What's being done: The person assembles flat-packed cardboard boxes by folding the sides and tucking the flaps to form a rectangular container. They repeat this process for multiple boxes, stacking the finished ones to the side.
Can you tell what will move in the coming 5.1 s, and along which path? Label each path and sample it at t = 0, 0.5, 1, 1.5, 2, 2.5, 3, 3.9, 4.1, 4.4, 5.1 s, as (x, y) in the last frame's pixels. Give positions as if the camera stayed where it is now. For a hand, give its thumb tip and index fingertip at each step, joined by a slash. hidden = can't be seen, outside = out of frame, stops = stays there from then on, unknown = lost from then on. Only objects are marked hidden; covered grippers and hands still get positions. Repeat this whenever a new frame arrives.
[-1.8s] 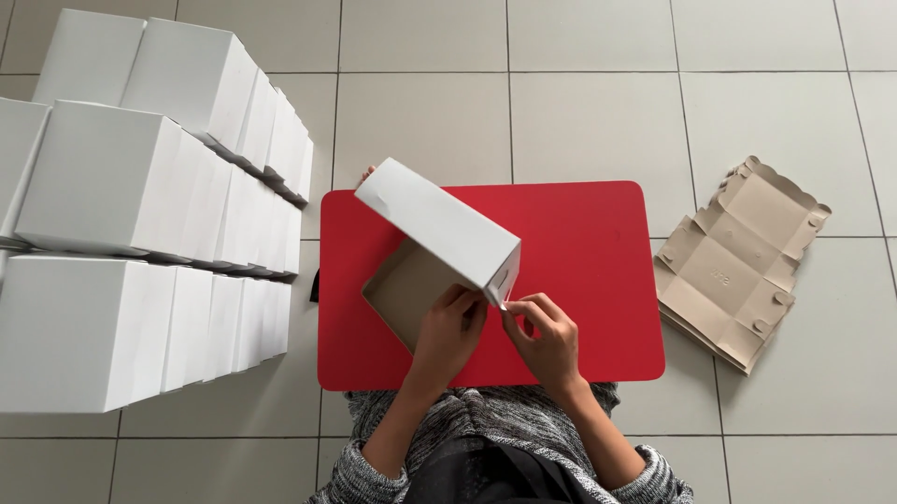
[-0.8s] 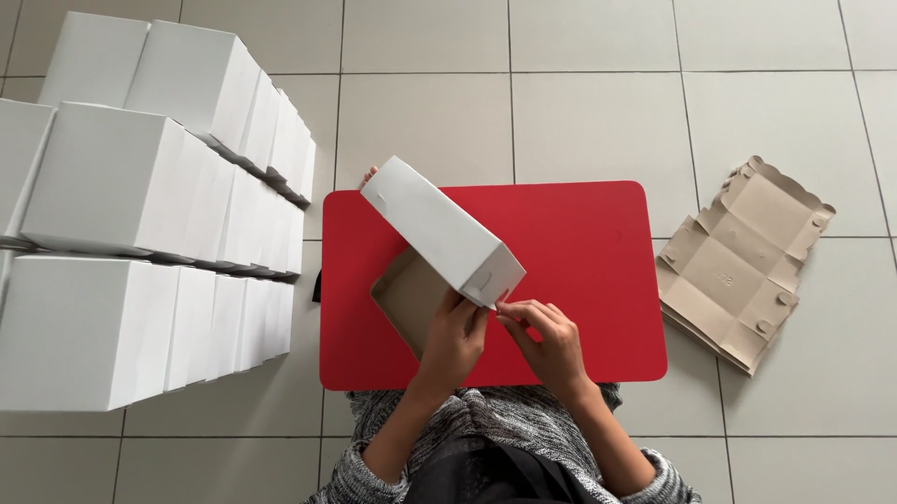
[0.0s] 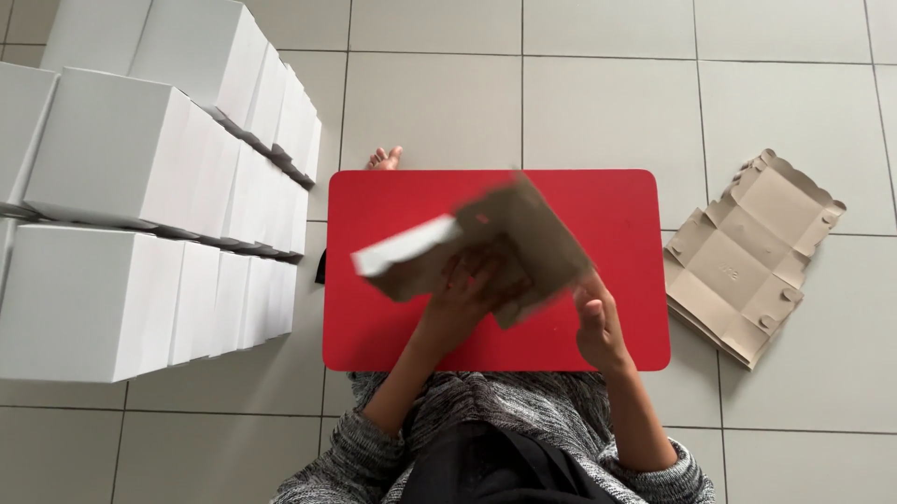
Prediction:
white cardboard box with scalloped lid: (484, 252) (500, 287) (494, 287) (486, 279) (502, 280) (484, 285) (479, 285) (490, 280) (498, 279) (503, 286) (506, 279)
left hand: (498, 293)/(524, 285) (558, 381)/(570, 340) (526, 297)/(513, 341) (486, 227)/(508, 248) (501, 260)/(496, 268) (511, 275)/(509, 286) (514, 275)/(511, 284) (542, 321)/(540, 292) (530, 322)/(530, 301) (528, 321)/(523, 292) (534, 322)/(531, 293)
right hand: (593, 307)/(552, 244) (558, 307)/(569, 239) (578, 287)/(559, 231) (554, 286)/(548, 233) (593, 261)/(571, 225) (518, 271)/(531, 262) (518, 271)/(524, 271) (507, 281)/(508, 258) (519, 306)/(545, 273) (545, 314)/(553, 312) (554, 293)/(562, 313)

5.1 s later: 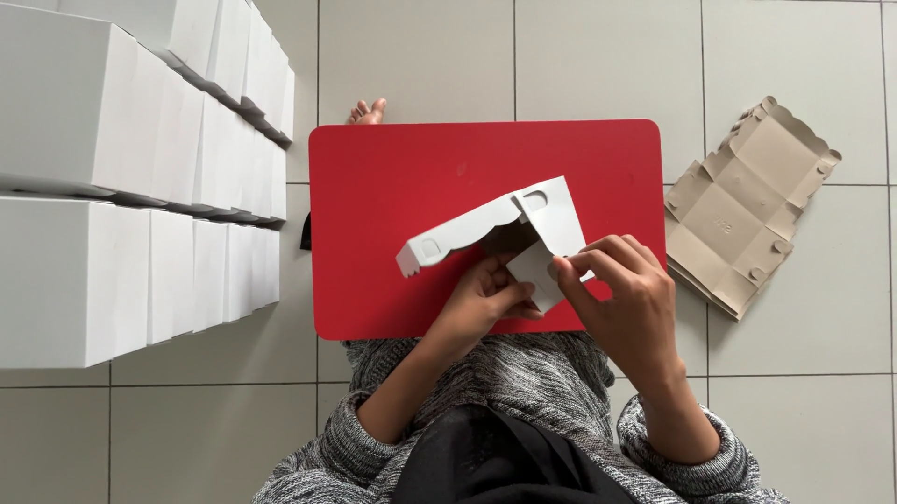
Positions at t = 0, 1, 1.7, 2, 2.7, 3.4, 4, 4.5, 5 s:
white cardboard box with scalloped lid: (507, 241) (499, 240) (496, 233) (495, 269) (496, 248) (475, 225) outside outside outside
left hand: (537, 285)/(532, 254) (524, 280)/(513, 246) (408, 314)/(421, 319) (395, 249)/(433, 231) (473, 253)/(461, 190) (514, 287)/(473, 196) (339, 202)/(285, 146) (130, 59)/outside (198, 74)/(115, 3)
right hand: (561, 255)/(569, 276) (533, 270)/(539, 279) (588, 228)/(586, 205) (585, 217)/(580, 219) (518, 327)/(502, 285) (533, 235)/(558, 193) outside outside outside

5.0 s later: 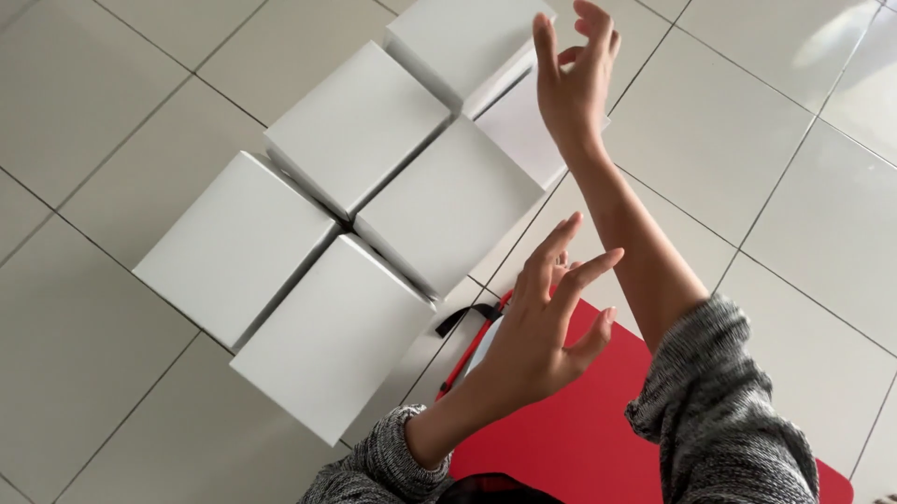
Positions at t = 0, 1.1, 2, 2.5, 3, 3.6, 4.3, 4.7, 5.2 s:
fold-up cardboard box, white outside and brown inside: hidden outside outside outside outside (716, 463) (698, 441) (678, 441) (684, 495)
left hand: (609, 311)/(616, 254) outside outside outside outside (597, 381)/(592, 328) (570, 468)/(599, 431) outside/(560, 430) (535, 479)/(538, 465)
right hand: (542, 20)/(573, 6) outside outside outside outside outside (606, 482)/(646, 461) outside outside

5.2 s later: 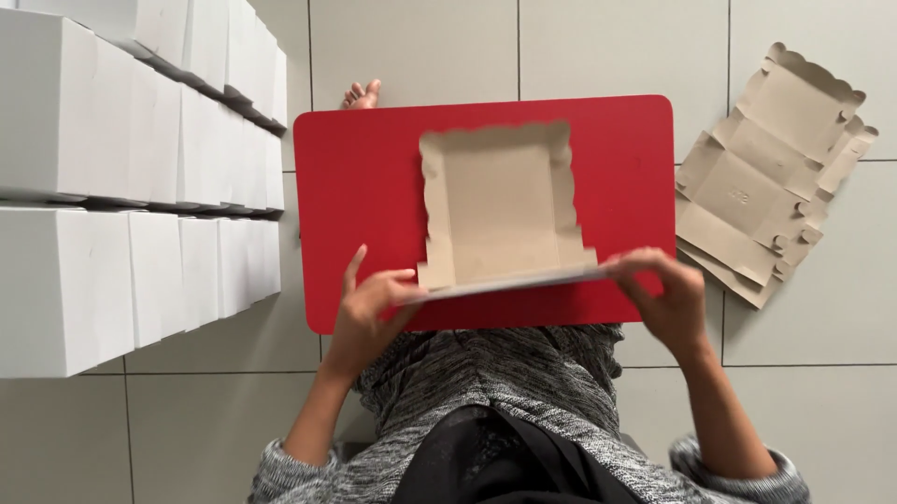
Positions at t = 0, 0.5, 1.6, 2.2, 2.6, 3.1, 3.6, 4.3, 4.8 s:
fold-up cardboard box, white outside and brown inside: (502, 224) (505, 227) (507, 232) (514, 233) (522, 147) (501, 166) (488, 165) (486, 168) (521, 204)
left hand: (423, 301)/(420, 289) (482, 248)/(483, 203) (496, 218)/(492, 171) (498, 174)/(514, 160) (537, 200)/(521, 179) (552, 224)/(553, 221) (550, 231)/(558, 220) (543, 230)/(547, 222) (388, 224)/(416, 190)
right hand: (606, 269)/(608, 263) (522, 248)/(529, 206) (519, 210)/(523, 171) (583, 196)/(605, 157) (617, 196)/(618, 197) (573, 234)/(587, 246) (570, 224)/(574, 245) (557, 235)/(585, 237) (628, 188)/(620, 191)

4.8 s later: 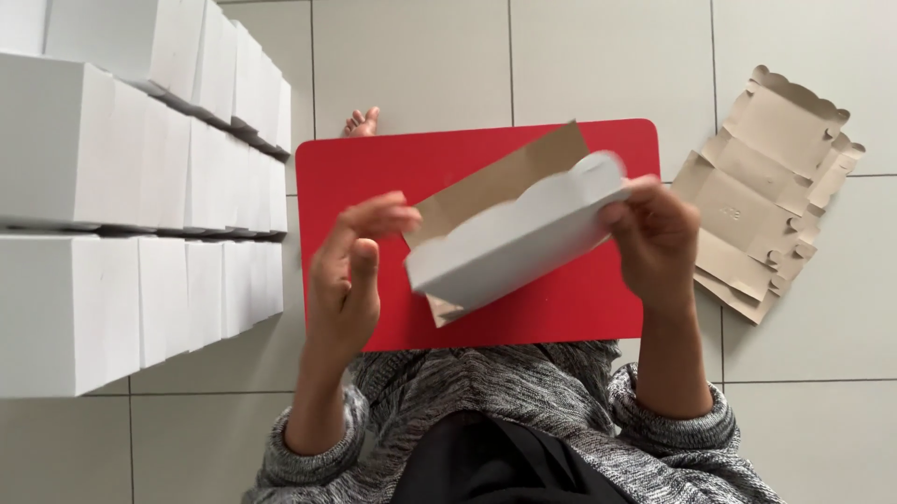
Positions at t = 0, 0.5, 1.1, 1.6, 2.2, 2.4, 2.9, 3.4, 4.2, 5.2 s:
fold-up cardboard box, white outside and brown inside: (512, 227) (491, 226) (485, 227) (502, 201) (487, 189) (484, 190) (459, 199) (430, 206) (450, 198) (463, 208)
left hand: (380, 250)/(408, 216) (522, 289)/(515, 262) (533, 309)/(543, 271) (525, 329)/(530, 295) (529, 287)/(524, 230) (517, 268)/(523, 231) (507, 246)/(508, 223) (489, 251)/(475, 255) (490, 261)/(508, 254) (518, 295)/(506, 232)
right hand: (613, 211)/(606, 214) (551, 263)/(562, 273) (538, 270)/(548, 280) (515, 302)/(518, 300) (621, 187)/(660, 161) (627, 170)/(651, 147) (551, 230)/(576, 198) (527, 271)/(570, 264) (521, 268)/(531, 273) (499, 264)/(550, 241)

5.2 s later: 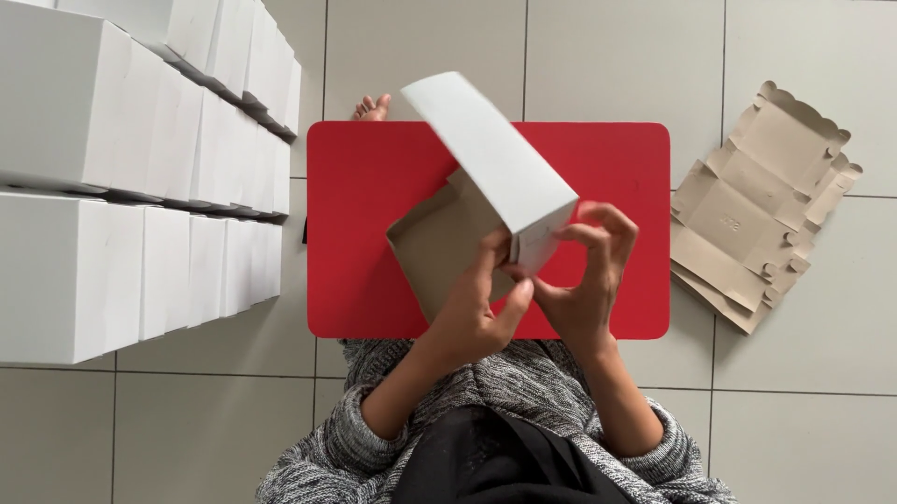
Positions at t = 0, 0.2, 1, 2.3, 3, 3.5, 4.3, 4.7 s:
fold-up cardboard box, white outside and brown inside: (479, 199) (485, 196) (461, 198) (416, 163) (512, 233) (509, 236) (512, 240) (497, 245)
left hand: (529, 288)/(521, 225) (525, 304)/(522, 213) (504, 247)/(501, 251) (486, 269)/(513, 244) (571, 309)/(586, 285) (537, 279)/(543, 283) (512, 220)/(520, 232) (511, 239)/(505, 228)
right hand: (510, 257)/(563, 237) (523, 255)/(583, 238) (517, 263)/(533, 245) (624, 294)/(566, 223) (607, 267)/(585, 205) (609, 244)/(592, 205) (611, 240)/(586, 206) (515, 270)/(530, 229)

